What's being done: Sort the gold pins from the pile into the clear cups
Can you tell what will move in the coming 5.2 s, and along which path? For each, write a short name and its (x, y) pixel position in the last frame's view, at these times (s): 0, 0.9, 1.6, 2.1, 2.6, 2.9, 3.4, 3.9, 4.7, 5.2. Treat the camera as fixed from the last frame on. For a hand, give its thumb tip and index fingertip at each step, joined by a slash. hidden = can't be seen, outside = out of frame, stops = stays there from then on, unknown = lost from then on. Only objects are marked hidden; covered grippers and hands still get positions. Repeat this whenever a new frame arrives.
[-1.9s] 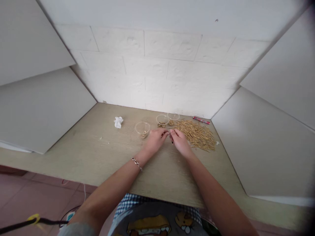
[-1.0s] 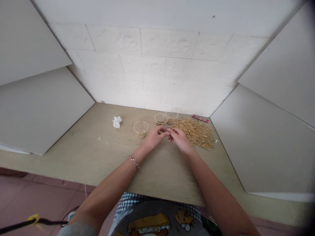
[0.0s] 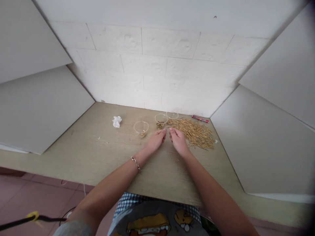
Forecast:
right hand: (170, 128)/(171, 137) (169, 128)/(170, 138) (169, 128)/(166, 135) (167, 128)/(166, 137) (167, 128)/(164, 136) (169, 127)/(165, 133) (170, 127)/(170, 136) (170, 128)/(168, 136) stops

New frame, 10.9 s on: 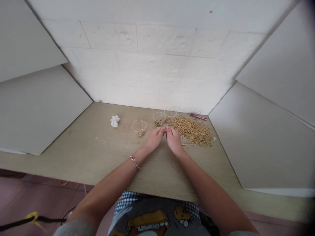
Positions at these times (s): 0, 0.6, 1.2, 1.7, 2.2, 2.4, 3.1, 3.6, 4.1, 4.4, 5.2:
right hand: (167, 126)/(166, 135) (167, 126)/(164, 134) (168, 126)/(166, 135) (169, 126)/(168, 133) (162, 130)/(162, 132) (163, 130)/(163, 133) (166, 128)/(165, 135) (168, 126)/(168, 136) stops

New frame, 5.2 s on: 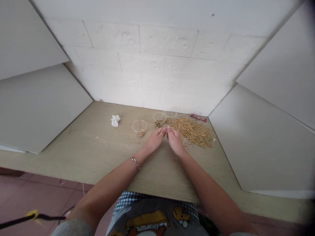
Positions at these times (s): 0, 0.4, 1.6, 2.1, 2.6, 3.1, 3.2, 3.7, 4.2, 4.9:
right hand: (168, 126)/(169, 137) (168, 126)/(168, 137) (168, 126)/(166, 137) (169, 126)/(168, 137) (169, 126)/(168, 137) (169, 127)/(167, 137) (169, 127)/(167, 137) (168, 126)/(168, 136) (169, 126)/(168, 137) (168, 127)/(168, 129)

